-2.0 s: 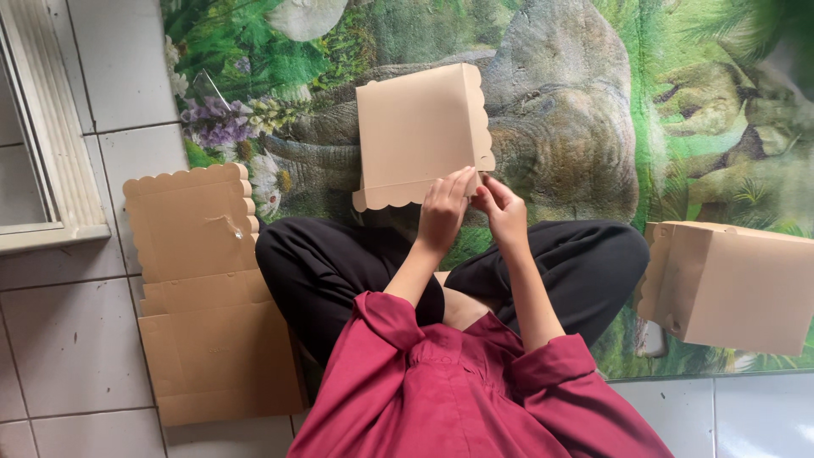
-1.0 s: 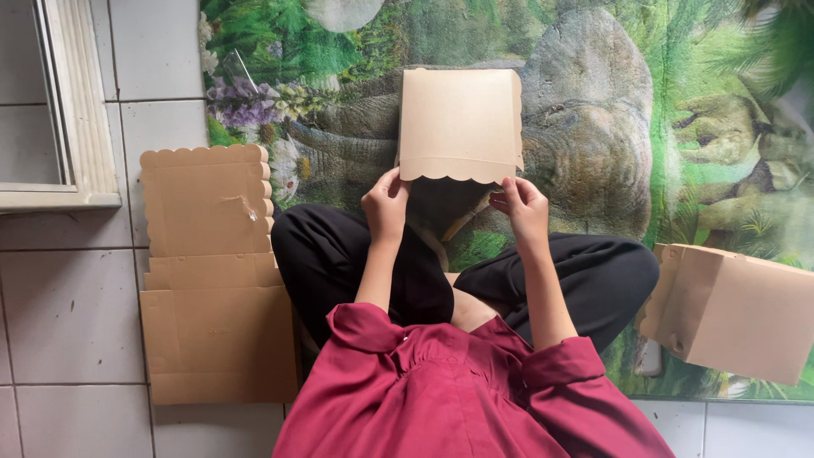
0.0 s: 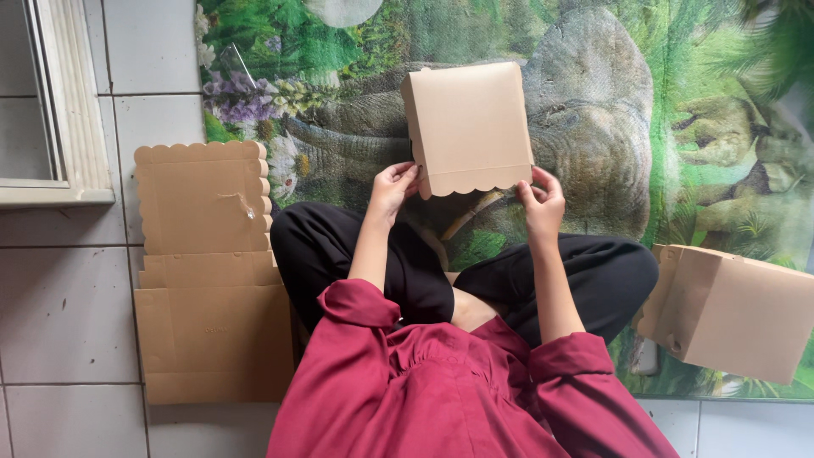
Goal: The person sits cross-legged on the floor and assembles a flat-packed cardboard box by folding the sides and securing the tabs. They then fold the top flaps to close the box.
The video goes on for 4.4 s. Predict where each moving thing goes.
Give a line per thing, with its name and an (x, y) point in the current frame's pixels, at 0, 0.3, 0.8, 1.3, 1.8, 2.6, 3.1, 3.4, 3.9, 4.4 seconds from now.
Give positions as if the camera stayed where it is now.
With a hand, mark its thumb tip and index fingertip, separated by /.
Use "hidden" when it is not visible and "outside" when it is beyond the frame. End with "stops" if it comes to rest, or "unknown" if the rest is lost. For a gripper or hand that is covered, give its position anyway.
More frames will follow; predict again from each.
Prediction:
brown cardboard box with scalloped lid: (468, 129) (474, 125) (466, 115) (466, 111) (463, 118) (438, 150) (446, 147) stops
left hand: (418, 166)/(414, 164) (420, 167)/(418, 166) (419, 173)/(418, 172) (421, 176)/(420, 176) (417, 182)/(417, 178) (357, 163)/(370, 165) (498, 220)/(465, 193) (498, 200)/(492, 197) (489, 206)/(481, 217) (493, 213)/(488, 217)
right hand: (520, 182)/(534, 170) (446, 215)/(462, 206) (431, 189)/(433, 187) (438, 189)/(443, 183) (420, 208)/(432, 196) (459, 222)/(454, 216) (507, 205)/(530, 182) (519, 188)/(521, 175) (522, 187)/(514, 189) (517, 194)/(533, 187)

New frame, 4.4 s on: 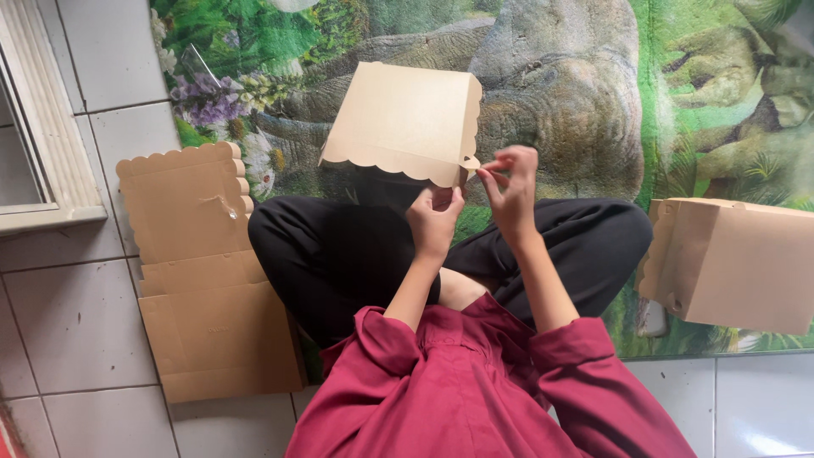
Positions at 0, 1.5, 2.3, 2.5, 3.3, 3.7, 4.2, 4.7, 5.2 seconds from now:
brown cardboard box with scalloped lid: (403, 122) (412, 126) (430, 113) (446, 114) (402, 140) (413, 145) (409, 144) (406, 135) (395, 132)
left hand: (462, 189)/(458, 193) (461, 178)/(458, 180) (446, 189)/(450, 187) (453, 193)/(458, 190) (469, 178)/(468, 171) (473, 172)/(473, 159) (461, 175)/(464, 164) (464, 195)/(450, 187) (446, 195)/(449, 147)
right hand: (481, 167)/(496, 157) (464, 173)/(462, 172) (467, 183)/(483, 167) (476, 187)/(488, 170) (473, 156)/(476, 146) (483, 162)/(495, 151) (478, 162)/(487, 151) (479, 174)/(482, 161) (454, 182)/(486, 159)

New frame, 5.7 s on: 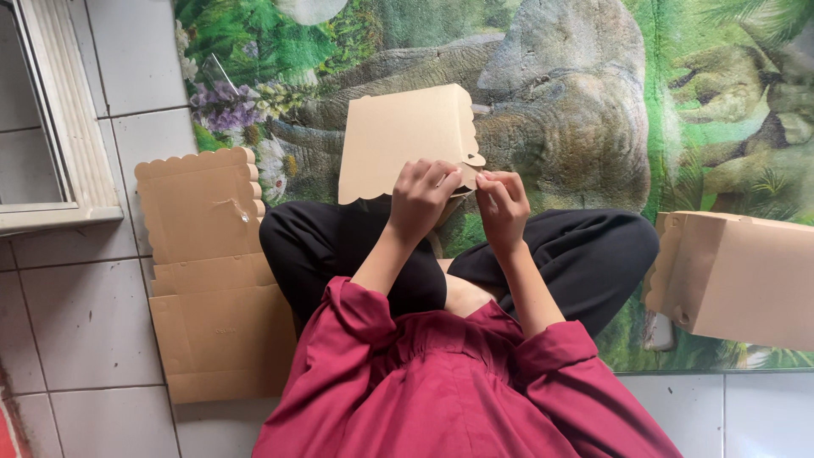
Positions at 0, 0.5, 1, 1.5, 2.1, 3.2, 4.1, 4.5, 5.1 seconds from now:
brown cardboard box with scalloped lid: (407, 142) (406, 141) (403, 141) (400, 145) (401, 131) (395, 125) (396, 123) (397, 120) (417, 108)
left hand: (461, 173)/(456, 179) (460, 171)/(459, 178) (469, 221)/(449, 216) (453, 206)/(449, 217) (456, 193)/(452, 196) (450, 187)/(447, 182) (438, 194)/(433, 202) (443, 182)/(438, 193) (459, 169)/(455, 177)
right hand: (479, 179)/(477, 180) (478, 178)/(473, 179) (474, 189)/(470, 186) (464, 194)/(471, 174) (461, 184)/(480, 175) (453, 183)/(464, 180) (454, 167)/(466, 149) (457, 160)/(457, 161) (455, 162)/(458, 160)

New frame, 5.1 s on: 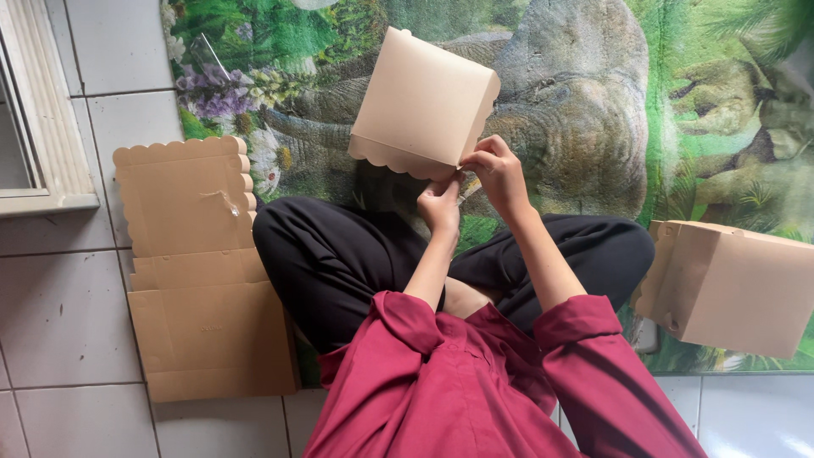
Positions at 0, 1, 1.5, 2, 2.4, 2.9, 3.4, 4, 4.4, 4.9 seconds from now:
left hand: (463, 170)/(458, 178) (462, 177)/(456, 183) (462, 180)/(457, 184) (448, 166)/(455, 158) (463, 176)/(457, 163) (458, 187)/(447, 165) (445, 189)/(444, 185) (452, 179)/(442, 178) (448, 185)/(441, 187) (446, 181)/(445, 181)
right hand: (460, 163)/(465, 162) (466, 169)/(470, 173) (464, 173)/(465, 176) (464, 172)/(465, 175) (466, 169)/(466, 177) (472, 167)/(465, 175) (467, 167)/(463, 173) (462, 167)/(456, 173) (463, 167)/(460, 174) (472, 175)/(467, 168)

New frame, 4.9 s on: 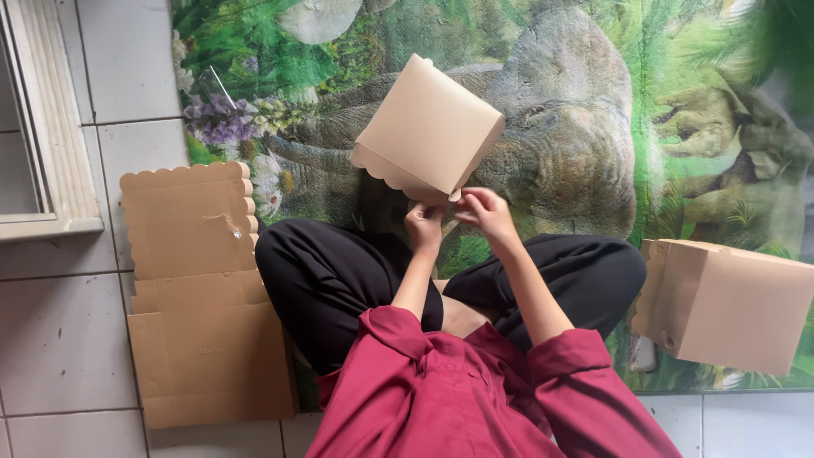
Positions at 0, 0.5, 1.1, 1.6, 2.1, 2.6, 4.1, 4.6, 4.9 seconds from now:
left hand: (442, 202)/(441, 202) (449, 210)/(445, 212) (453, 207)/(446, 210) (464, 209)/(459, 208) (471, 219)/(461, 203) (466, 211)/(470, 203) (476, 191)/(475, 191) (474, 204)/(475, 192) (476, 199)/(476, 196)
right hand: (468, 196)/(462, 190) (458, 203)/(457, 196) (461, 202)/(459, 197) (474, 200)/(472, 207) (473, 207)/(477, 209) (470, 203)/(477, 207) (478, 199)/(484, 198) stops

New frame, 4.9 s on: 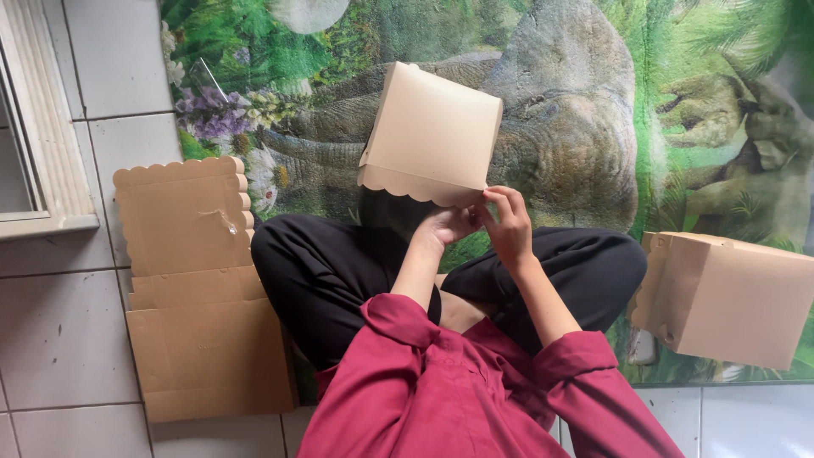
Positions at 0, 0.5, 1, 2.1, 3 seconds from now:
left hand: (477, 197)/(477, 194) (480, 195)/(483, 189) (477, 202)/(480, 198) (347, 195)/(355, 201) (424, 206)/(402, 183)
right hand: (479, 202)/(486, 193) (477, 206)/(480, 194) (485, 194)/(502, 179) (462, 209)/(491, 159) (514, 151)/(513, 142)

